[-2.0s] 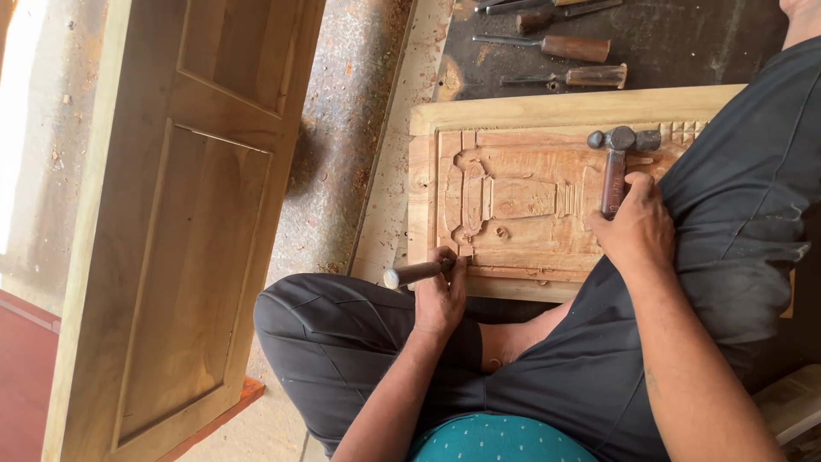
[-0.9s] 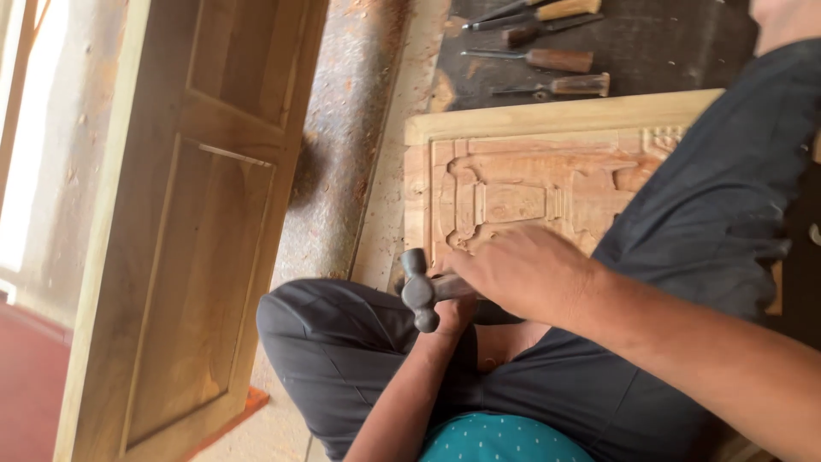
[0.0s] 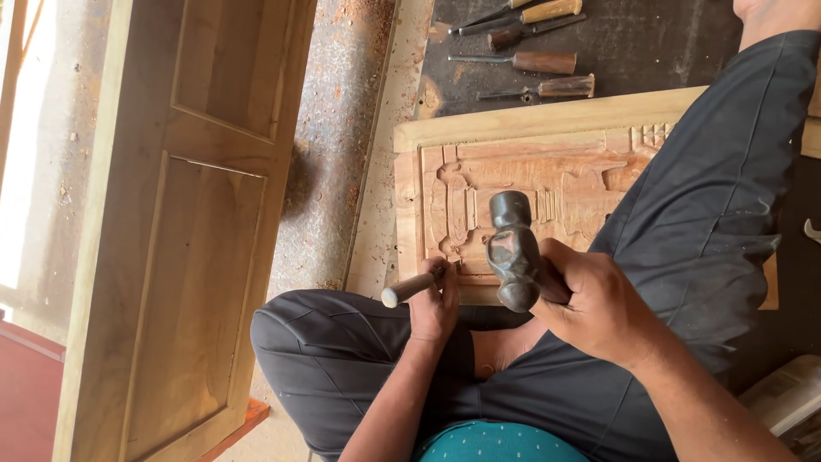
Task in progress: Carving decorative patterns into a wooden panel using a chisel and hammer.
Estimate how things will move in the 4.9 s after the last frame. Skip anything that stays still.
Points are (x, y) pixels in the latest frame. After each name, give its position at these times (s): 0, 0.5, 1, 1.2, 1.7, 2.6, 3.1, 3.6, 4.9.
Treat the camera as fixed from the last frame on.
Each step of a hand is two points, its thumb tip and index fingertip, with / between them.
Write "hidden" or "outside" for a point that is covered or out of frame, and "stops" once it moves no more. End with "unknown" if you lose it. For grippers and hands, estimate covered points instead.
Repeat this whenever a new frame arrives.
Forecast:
ball-peen hammer with dark wooden handle: (531, 263) (531, 270) (514, 275) (486, 290) (433, 263) (436, 275) (521, 236) (510, 256) (439, 287)
left hand: (451, 269)/(446, 265) (451, 266)/(444, 263) (452, 265)/(445, 261) (459, 275)/(451, 261) (458, 270)/(455, 268) (450, 267)/(443, 257) (460, 274)/(458, 272) (455, 264)/(448, 259) (466, 279)/(456, 273)
right hand: (521, 289)/(533, 280) (521, 293)/(533, 289) (512, 297)/(519, 287) (477, 299)/(475, 280) (471, 284)/(466, 256) (483, 267)/(471, 251) (524, 272)/(537, 260) (514, 286)/(532, 279) (466, 293)/(469, 278)

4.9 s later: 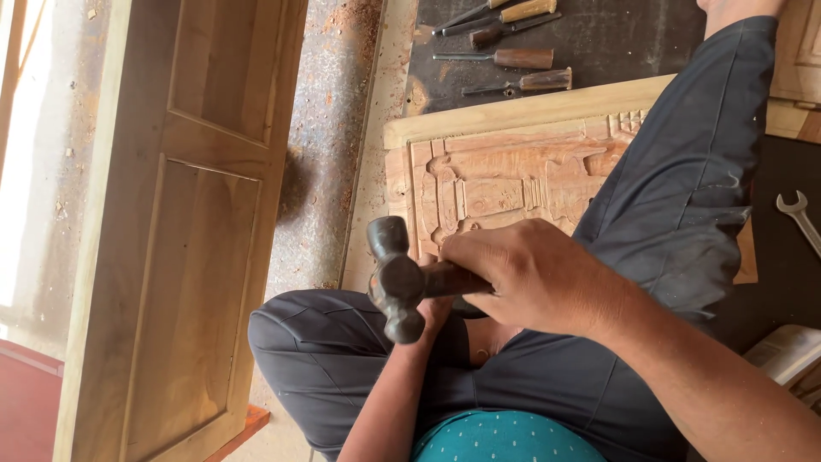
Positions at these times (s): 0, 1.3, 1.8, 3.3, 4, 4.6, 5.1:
ball-peen hammer with dark wooden handle: (430, 278) (476, 252) (462, 209) (526, 243) (531, 249) (531, 248) (530, 220)
carving chisel with gray-ended dark handle: hidden (410, 257) (421, 256) (409, 232) (405, 232) (405, 235) (420, 252)
left hand: (459, 279)/(449, 273) (455, 270)/(446, 255) (445, 254)/(438, 252) (419, 261)/(417, 248) stops
right hand: (456, 284)/(458, 269) (480, 267)/(499, 259) (483, 239)/(490, 227) (517, 272)/(525, 261) (523, 273)/(528, 263) (521, 272)/(527, 262) (419, 237)/(435, 224)

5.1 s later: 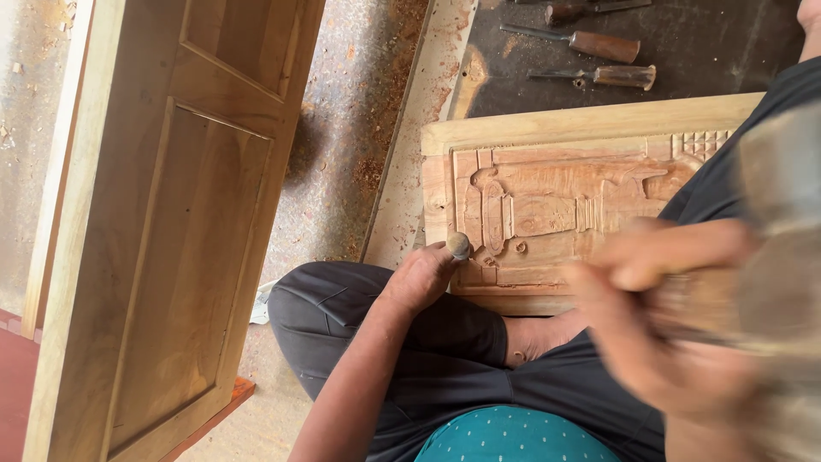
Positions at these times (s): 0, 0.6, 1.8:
ball-peen hammer with dark wooden handle: (750, 289) (542, 229) (492, 243)
carving chisel with gray-ended dark handle: (460, 250) (480, 252) hidden
right hand: (553, 271)/(584, 260) (527, 268)/(547, 259) (520, 257)/(527, 246)

